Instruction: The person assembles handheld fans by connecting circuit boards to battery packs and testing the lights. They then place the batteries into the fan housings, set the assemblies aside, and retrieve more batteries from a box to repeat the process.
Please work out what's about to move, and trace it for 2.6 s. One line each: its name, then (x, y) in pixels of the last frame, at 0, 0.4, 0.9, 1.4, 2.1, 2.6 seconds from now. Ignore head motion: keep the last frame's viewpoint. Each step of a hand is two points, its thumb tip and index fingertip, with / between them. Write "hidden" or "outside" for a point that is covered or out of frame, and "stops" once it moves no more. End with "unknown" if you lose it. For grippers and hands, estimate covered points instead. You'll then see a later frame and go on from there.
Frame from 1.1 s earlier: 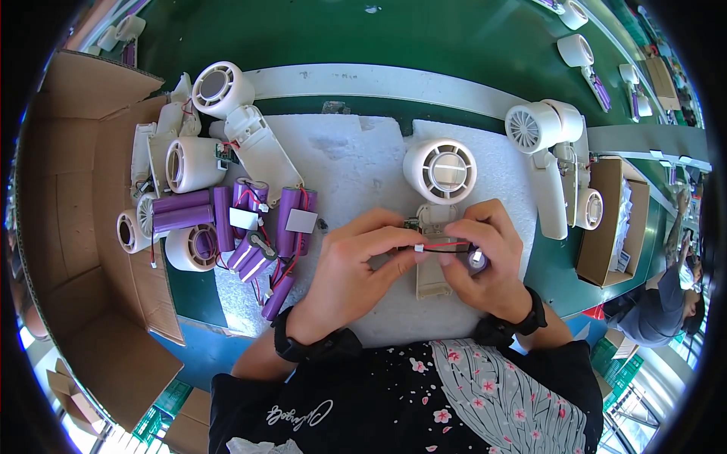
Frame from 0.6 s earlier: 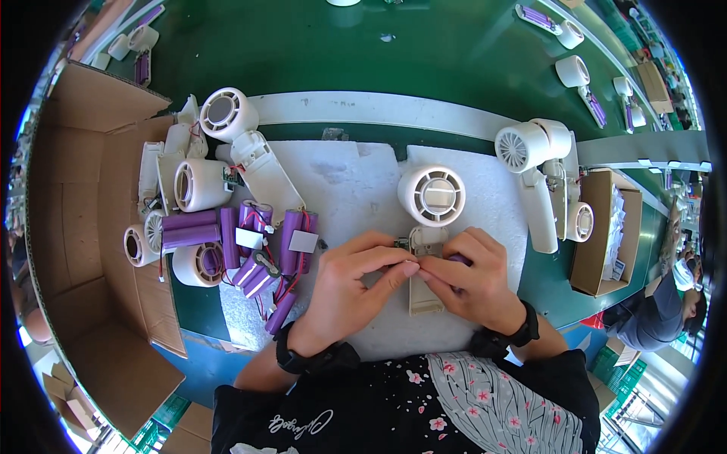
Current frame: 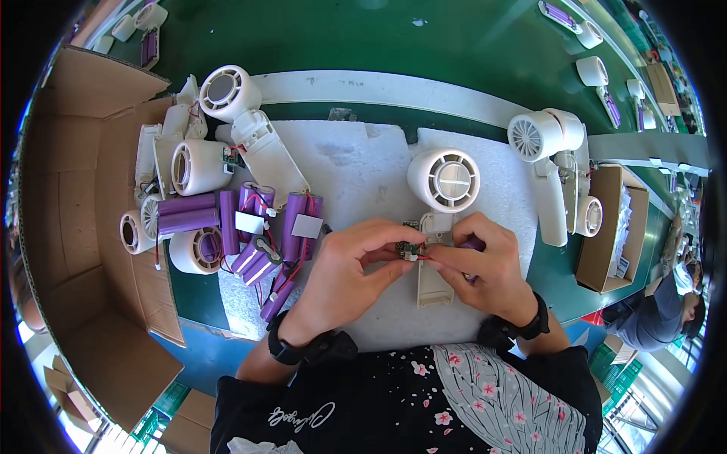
purple battery pack with wires: (473, 249) (473, 251) (473, 257) (471, 260) stops
small green circuit board: (409, 250) (409, 250) (412, 254) (422, 246) (440, 241) (437, 238)
right hand: (435, 265)/(432, 254) (438, 265)/(435, 255) (436, 265)/(437, 257) (436, 270)/(436, 254) (436, 255)/(441, 226) (431, 254)/(432, 228)

